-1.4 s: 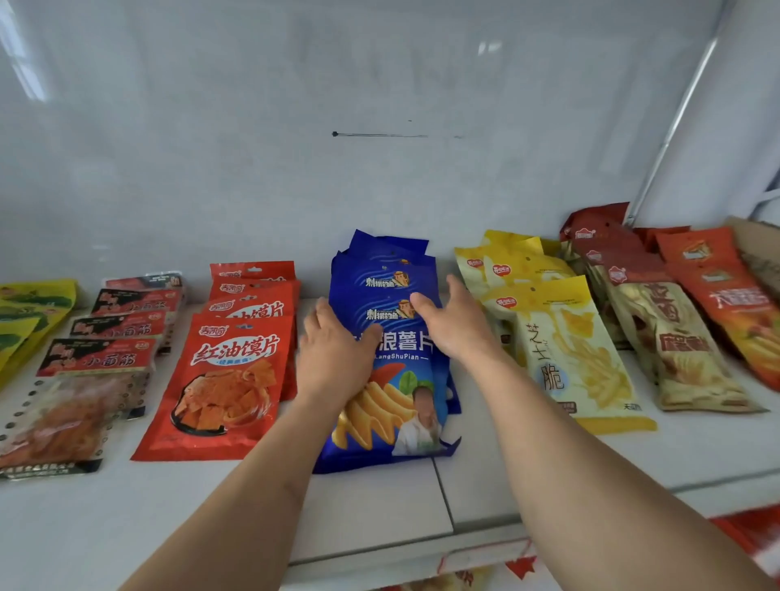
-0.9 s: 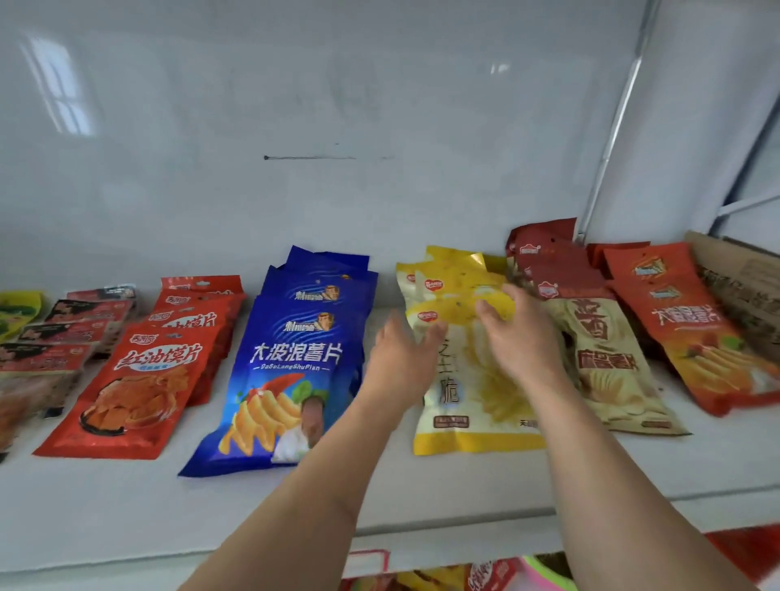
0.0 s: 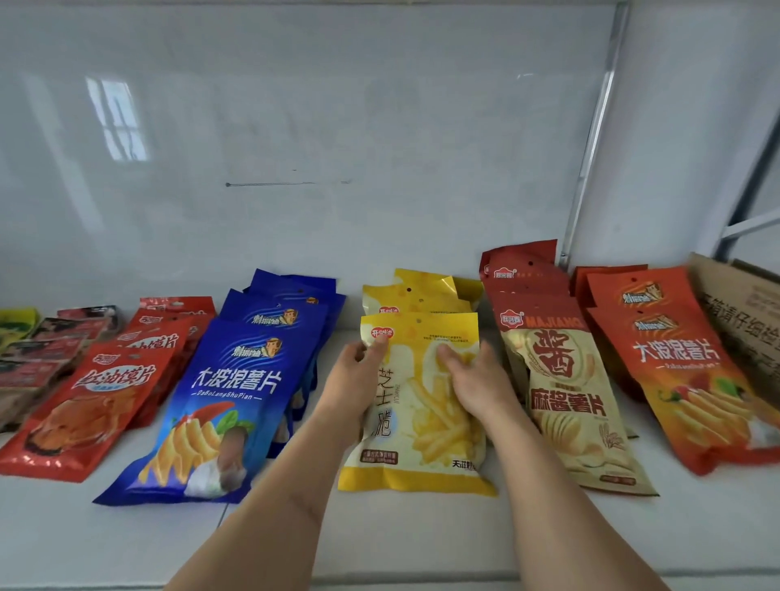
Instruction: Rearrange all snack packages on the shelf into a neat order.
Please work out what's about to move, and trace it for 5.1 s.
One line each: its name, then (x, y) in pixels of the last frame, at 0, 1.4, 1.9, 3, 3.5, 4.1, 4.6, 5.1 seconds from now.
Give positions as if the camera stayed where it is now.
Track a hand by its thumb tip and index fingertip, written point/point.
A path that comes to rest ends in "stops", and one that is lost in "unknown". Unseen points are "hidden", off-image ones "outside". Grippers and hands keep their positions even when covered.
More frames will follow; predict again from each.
yellow cheese fries snack bag: (418, 402) (418, 417) (413, 421) (406, 416) (407, 425) (397, 416) stops
left hand: (388, 332)/(382, 345) (409, 353)/(386, 319) (425, 389)/(404, 358) (398, 373)/(344, 347) (401, 346)/(345, 317) (574, 346)/(519, 348) (553, 340)/(527, 340) (538, 332)/(502, 344)
right hand: (441, 340)/(462, 339) (410, 302)/(445, 276) (391, 315)/(414, 306) (422, 354)/(451, 340) (437, 334)/(469, 314) (582, 354)/(595, 348) (571, 324)/(559, 337) (545, 321)/(570, 320)

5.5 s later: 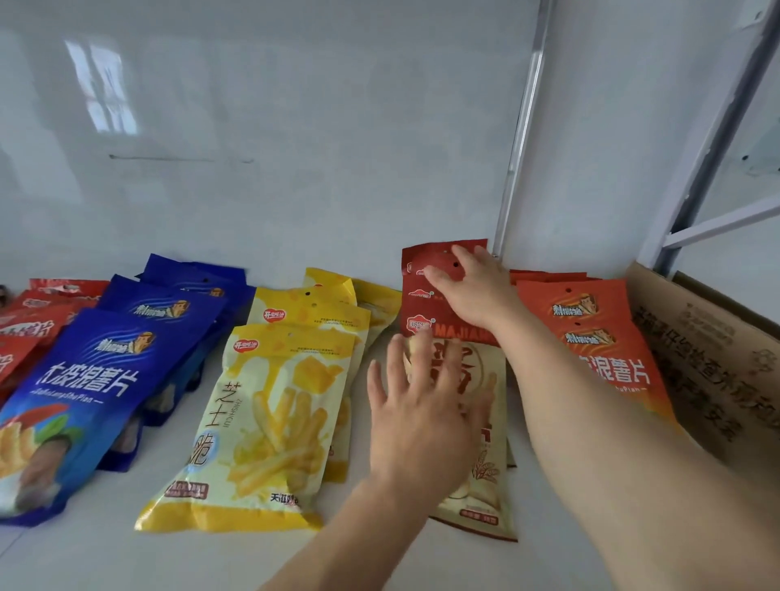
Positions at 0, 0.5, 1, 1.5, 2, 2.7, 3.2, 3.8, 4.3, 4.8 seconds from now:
beige and red Majiang chip bag: (463, 420) (458, 408) (461, 409) (458, 398) (444, 401) stops
orange wavy potato chip bag: (615, 372) (615, 372) (615, 372) (615, 372) (600, 408) (596, 412) (590, 416) (592, 417) (594, 408) (586, 410)
left hand: (484, 392)/(452, 354) (489, 407)/(449, 350) (489, 408)/(449, 355) (489, 404)/(447, 348) (627, 407)/(531, 373) (614, 380)/(538, 365) (570, 336)/(520, 337) (571, 337)/(505, 321) (655, 440)/(596, 380) (630, 437)/(584, 376)
right hand: (427, 264)/(456, 244) (414, 286)/(433, 273) (411, 298)/(429, 286) (479, 301)/(492, 275) (623, 379)/(648, 362) (624, 355)/(641, 356) (608, 322)/(617, 332) (591, 311)/(614, 303) (566, 310)/(575, 293) (556, 316)/(566, 302)

